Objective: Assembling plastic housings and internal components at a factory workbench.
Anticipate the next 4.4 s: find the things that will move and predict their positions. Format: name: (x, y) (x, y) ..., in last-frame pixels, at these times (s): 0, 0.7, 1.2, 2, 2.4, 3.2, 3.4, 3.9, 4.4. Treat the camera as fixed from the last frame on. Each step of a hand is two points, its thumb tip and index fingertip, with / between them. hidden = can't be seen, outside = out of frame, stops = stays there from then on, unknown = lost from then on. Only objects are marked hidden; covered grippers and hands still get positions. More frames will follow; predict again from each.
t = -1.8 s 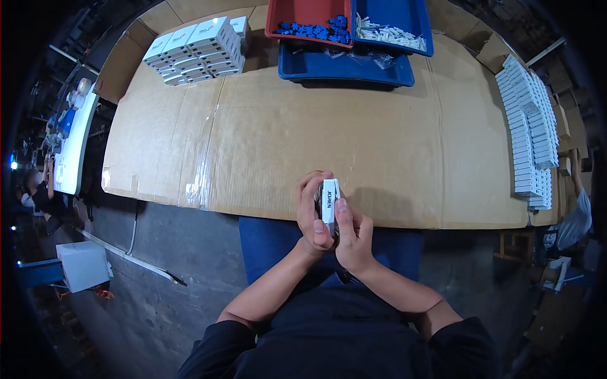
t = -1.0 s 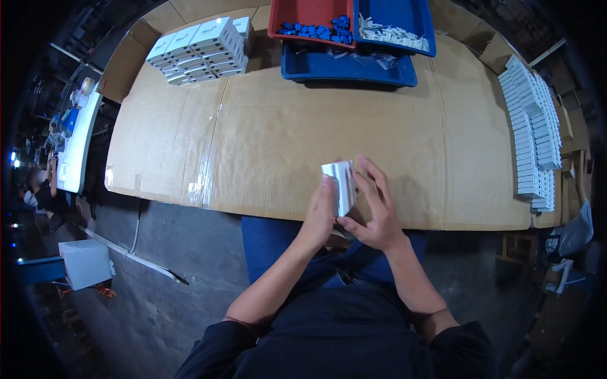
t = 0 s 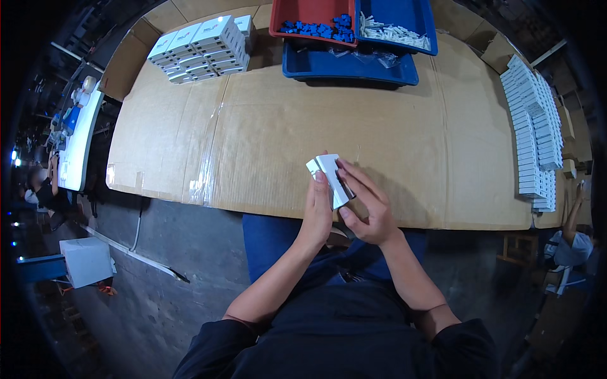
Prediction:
white plastic housing base: (316, 172) (317, 179) (313, 170) (319, 168) (324, 174) (336, 175) (337, 178) (319, 189) (334, 196)
white housing lid with logo: (334, 179) (333, 187) (324, 174) (329, 177) (332, 179) (342, 176) (344, 180) (334, 196) (344, 199)
left hand: (317, 173)/(329, 159) (314, 178)/(341, 186) (320, 182)/(301, 145) (305, 178)/(319, 146) (309, 187)/(325, 150) (332, 180)/(334, 154) (335, 186)/(337, 158) (306, 208)/(321, 157) (335, 226)/(327, 162)
right hand: (347, 204)/(344, 170) (345, 204)/(344, 182) (346, 191)/(341, 167) (326, 204)/(336, 170) (334, 205)/(341, 174) (341, 197)/(347, 169) (344, 199)/(348, 173) (355, 180)/(338, 177) (354, 182)/(334, 185)

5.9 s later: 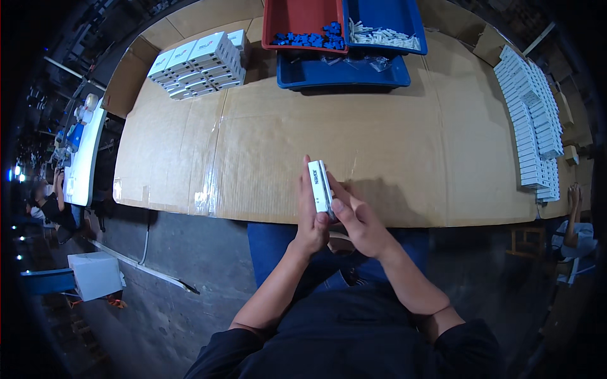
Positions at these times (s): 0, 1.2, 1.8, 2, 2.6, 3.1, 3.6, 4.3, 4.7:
white plastic housing base: (318, 189) (334, 200) (313, 199) (317, 204) (323, 209) (331, 204) (327, 214) (299, 202) (332, 236)
white housing lid with logo: (327, 189) (348, 202) (331, 192) (338, 199) (342, 210) (338, 203) (334, 208) (314, 210) (345, 238)
left hand: (320, 213)/(306, 163) (326, 187)/(348, 181) (296, 180)/(326, 172) (302, 182)/(337, 179) (318, 189)/(346, 173) (346, 228)/(323, 171) (336, 234)/(321, 182) (308, 218)/(304, 172) (317, 202)/(355, 199)
right hand: (331, 208)/(326, 179) (350, 223)/(345, 177) (347, 220)/(343, 178) (341, 226)/(338, 184) (360, 189)/(353, 179) (344, 194)/(331, 183) (337, 212)/(325, 191) (331, 237)/(331, 190) (335, 262)/(335, 212)

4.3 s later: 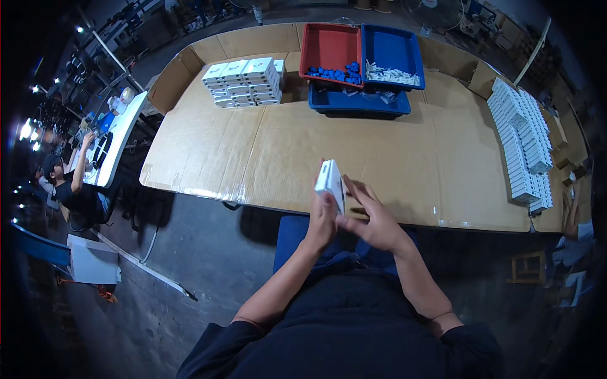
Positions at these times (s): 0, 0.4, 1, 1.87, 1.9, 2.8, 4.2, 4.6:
white plastic housing base: (325, 180) (348, 208) (325, 172) (328, 154) stops
white housing lid with logo: (336, 187) (358, 212) (373, 163) (363, 161) stops
small clear plastic bag: hidden hidden hidden hidden hidden (359, 101) (347, 175) (344, 174)
left hand: (331, 192)/(329, 166) (338, 185)/(366, 193) (318, 171)/(318, 158) (334, 178)/(326, 158) (333, 178)/(324, 158) (330, 176)/(322, 162) (342, 169)/(341, 165) (339, 169)/(336, 164)
right hand: (348, 210)/(349, 179) (348, 235)/(351, 189) (371, 174)/(382, 161) (354, 119)/(359, 119) (352, 111)/(357, 112) (359, 107)/(360, 104) (354, 180)/(352, 177) (351, 178)/(353, 177)

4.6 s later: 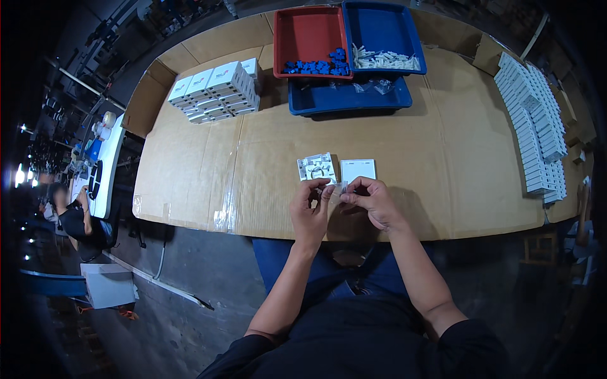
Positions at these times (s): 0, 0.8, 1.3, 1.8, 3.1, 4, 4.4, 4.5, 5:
small clear plastic bag: (337, 192) (343, 193) (334, 202) (341, 203) (348, 212) (338, 207) (343, 204) stops
left hand: (331, 188)/(326, 182) (342, 207)/(338, 178) (348, 209)/(342, 192) (337, 195)/(346, 197) (341, 195)/(355, 205) (331, 193)/(354, 193) (332, 190)/(358, 190) stops
right hand: (345, 197)/(348, 194) (349, 191)/(342, 191) (350, 205)/(344, 198) (352, 205)/(351, 201) (352, 195)/(341, 180) (377, 131)/(369, 125) (387, 65)/(382, 65) (386, 64)/(382, 67) (378, 67)/(374, 63)

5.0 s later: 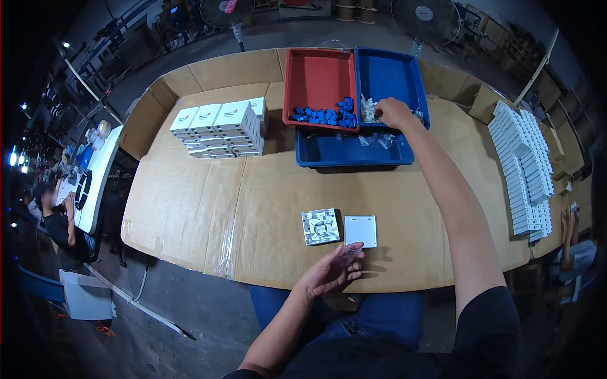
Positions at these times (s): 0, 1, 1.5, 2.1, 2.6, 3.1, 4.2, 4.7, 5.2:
small metal screw: hidden (383, 103) (363, 143) (343, 253) hidden hidden hidden hidden hidden
small white wall plug: hidden hidden hidden hidden hidden hidden (385, 107) (362, 224) (349, 253)
left hand: (339, 244)/(362, 245) (348, 254)/(360, 245) (325, 239)/(357, 249) (324, 240)/(358, 253) (327, 241)/(355, 252) (337, 252)/(359, 252) (338, 250)/(359, 251) (332, 242)/(357, 248) (340, 246)/(358, 251)
right hand: (384, 118)/(379, 114) (385, 109)/(386, 106) (372, 154)/(371, 150) (352, 253)/(348, 249) (341, 261)/(339, 260) (354, 253)/(353, 253) (389, 111)/(393, 104) (367, 223)/(366, 217) (357, 256)/(356, 249)

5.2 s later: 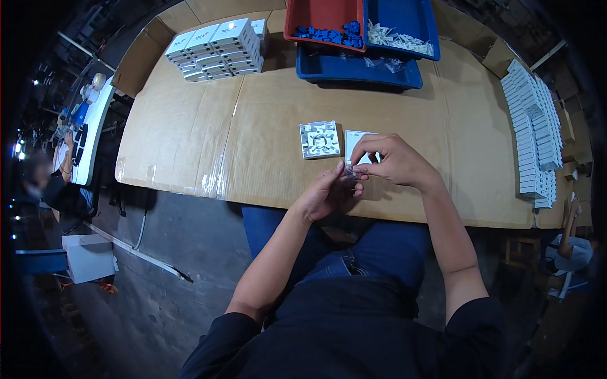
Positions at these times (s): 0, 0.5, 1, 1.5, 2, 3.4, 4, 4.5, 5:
right hand: (358, 170)/(356, 162) (346, 175)/(342, 179) (356, 164)/(355, 171) (392, 44)/(394, 43) (391, 42)/(394, 39) (356, 168)/(353, 163) (348, 173)/(347, 182) (401, 48)/(399, 45) (398, 44)/(395, 41)

